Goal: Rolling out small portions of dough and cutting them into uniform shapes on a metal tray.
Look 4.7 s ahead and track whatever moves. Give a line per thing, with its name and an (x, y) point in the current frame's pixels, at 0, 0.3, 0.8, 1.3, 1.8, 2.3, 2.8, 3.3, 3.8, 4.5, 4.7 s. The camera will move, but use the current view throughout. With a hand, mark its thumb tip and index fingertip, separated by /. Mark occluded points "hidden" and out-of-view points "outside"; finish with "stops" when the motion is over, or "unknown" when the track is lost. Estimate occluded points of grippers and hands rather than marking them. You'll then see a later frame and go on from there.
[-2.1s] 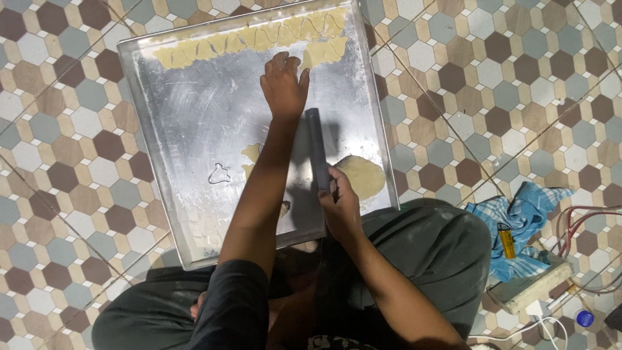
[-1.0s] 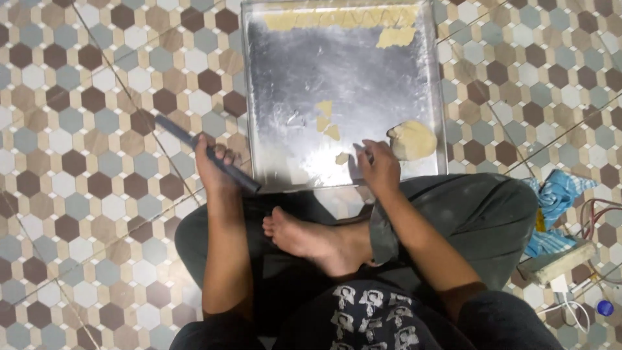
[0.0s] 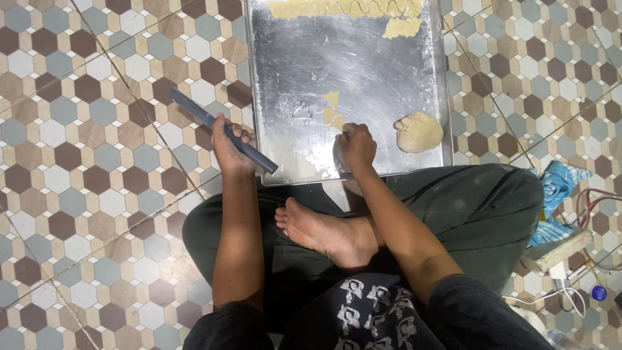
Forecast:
grey pipe rolling pin: (224, 130) (222, 130) (222, 127) (222, 126) (223, 123) (223, 123) (223, 122) (223, 121) (224, 121) (238, 114) (252, 110)
small cut dough shape: (338, 122) (338, 122) (338, 122) (338, 122) (338, 122) (338, 122) (338, 122) (333, 119) (337, 119) (376, 128) (399, 133)
left hand: (219, 116)/(225, 125) (220, 116)/(224, 124) (218, 111)/(223, 120) (220, 111)/(224, 119) (221, 108)/(226, 118) (220, 108)/(225, 118) (220, 107)/(225, 116) (221, 107)/(225, 114) (222, 107)/(226, 115) (246, 106)/(246, 112) (262, 110)/(255, 119)
right hand: (342, 138)/(346, 131) (344, 137)/(348, 131) (347, 128)/(347, 113) (348, 120)/(340, 112) (343, 118)/(340, 113) (343, 120)/(338, 112) (345, 115)/(343, 115) (343, 119)/(341, 117) (340, 123)/(342, 120) (378, 126)/(378, 124) (403, 132)/(403, 129)

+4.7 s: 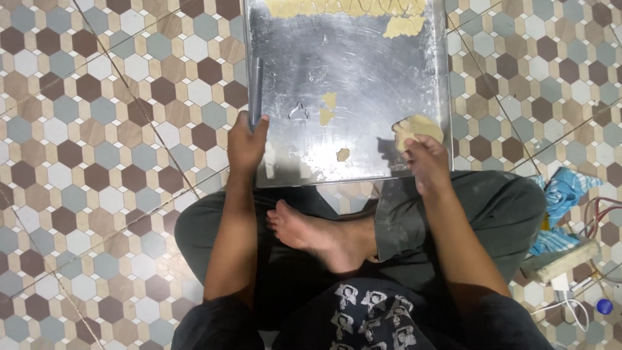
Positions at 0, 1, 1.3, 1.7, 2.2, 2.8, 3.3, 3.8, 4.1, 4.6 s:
grey pipe rolling pin: (256, 115) (237, 143) (242, 135) stops
small cut dough shape: (404, 141) (396, 151) (393, 148) (408, 149) (371, 87) (381, 45) (382, 45) (385, 44) (384, 47) (382, 38)
left hand: (265, 116)/(258, 124) (246, 146)/(228, 145) (335, 143)/(322, 129) (401, 155)/(398, 151) (367, 89)/(366, 86) (367, 54)/(359, 44) (375, 50)/(374, 38) (383, 55)/(373, 45) (376, 63)/(372, 46) (374, 48)/(369, 38)
right hand: (408, 140)/(409, 137) (394, 152)/(402, 141) (391, 153)/(398, 135) (404, 159)/(406, 130) (426, 123)/(427, 109) (406, 121)/(402, 110) (409, 118)/(404, 110) stops

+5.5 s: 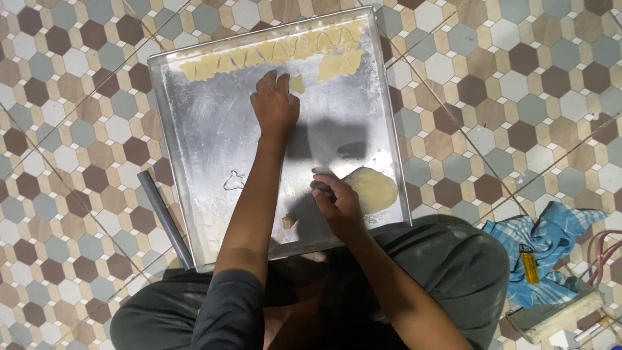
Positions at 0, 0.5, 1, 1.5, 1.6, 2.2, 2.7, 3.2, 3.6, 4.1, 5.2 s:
small cut dough shape: (296, 84) (301, 73) (306, 70) (310, 66) (310, 65) (315, 64) (317, 64) (318, 63) (318, 62) (306, 62) (306, 62)
left hand: (291, 95)/(287, 78) (295, 80)/(294, 68) (303, 80)/(303, 70) (304, 77)/(303, 64) (307, 75)/(305, 64) (307, 72)/(307, 60) (308, 74)/(310, 61) (308, 74)/(311, 62) (310, 74)/(309, 59) (242, 155)/(235, 139) (132, 215)/(137, 207)
right hand: (315, 191)/(313, 179) (316, 191)/(315, 180) (318, 192)/(316, 180) (314, 195)/(314, 181) (314, 196)/(313, 181) (313, 195)/(312, 179) (313, 193)/(312, 179) (314, 193)/(312, 179) (315, 191)/(315, 177) (321, 188)/(320, 173) (283, 201)/(284, 188)

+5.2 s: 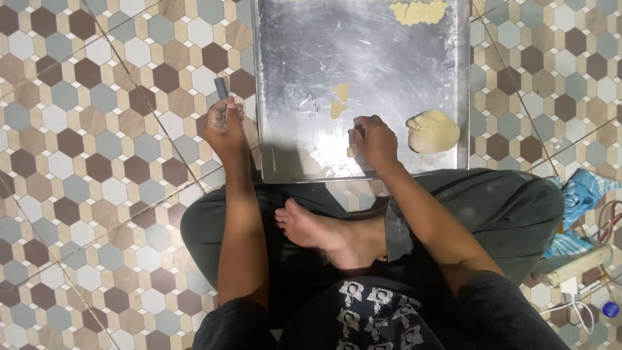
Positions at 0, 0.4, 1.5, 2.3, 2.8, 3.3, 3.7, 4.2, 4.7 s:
small cut dough shape: (336, 110) (336, 110) (336, 110) (342, 94) (354, 106) (384, 57) (375, 110) (390, 163) (394, 143)
left hand: (230, 102)/(232, 99) (228, 101)/(230, 96) (232, 110)/(233, 96) (228, 106)/(230, 95) (226, 107)/(228, 96) (229, 109)/(230, 97) (262, 108)/(257, 94) (399, 176)/(399, 150) (396, 144)/(396, 141)
right hand: (355, 133)/(357, 122) (336, 121)/(340, 106) (341, 114)/(342, 109) (350, 92)/(349, 93) (363, 101)/(359, 105) (392, 55)/(388, 54) (384, 106)/(380, 110) (404, 164)/(396, 168) (439, 124)/(436, 126)

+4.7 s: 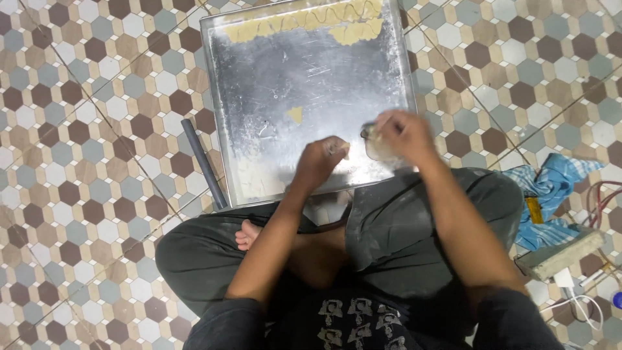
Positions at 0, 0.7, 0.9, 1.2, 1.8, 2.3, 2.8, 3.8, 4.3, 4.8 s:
small cut dough shape: (345, 151) (321, 40) (319, 42) (320, 43) (324, 43) (327, 43) (329, 39) stops
left hand: (345, 152)/(347, 148) (326, 43)/(317, 38) (322, 60)/(309, 39) (322, 55)/(312, 40) (326, 52)/(318, 39) (329, 52)/(321, 39) (329, 50)/(321, 38) (330, 50)/(321, 38) (333, 49)/(320, 35) (326, 64)/(314, 46)
right hand: (382, 126)/(380, 128) (436, 86)/(455, 73) (436, 84)/(452, 70) stops

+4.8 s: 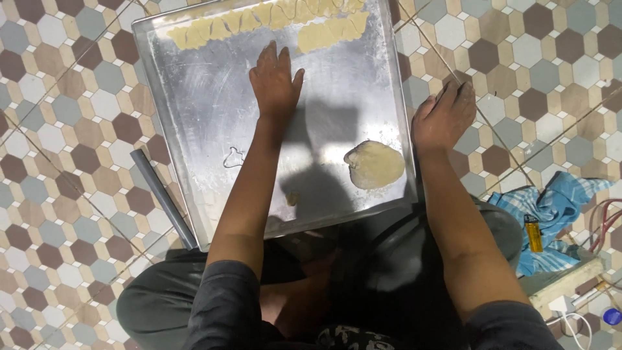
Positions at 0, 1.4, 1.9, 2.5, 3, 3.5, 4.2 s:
left hand: (301, 71)/(284, 49) (99, 194)/(95, 188) (86, 203)/(84, 195) (81, 205)/(72, 198) (76, 209)/(74, 201) (83, 204)/(82, 196) (84, 201)/(83, 193)
right hand: (430, 99)/(449, 85) (265, 169)/(271, 152) (265, 164)/(284, 145) (265, 157)/(284, 141) (267, 160)/(289, 140) (266, 157)/(287, 139) (272, 162)/(290, 140)

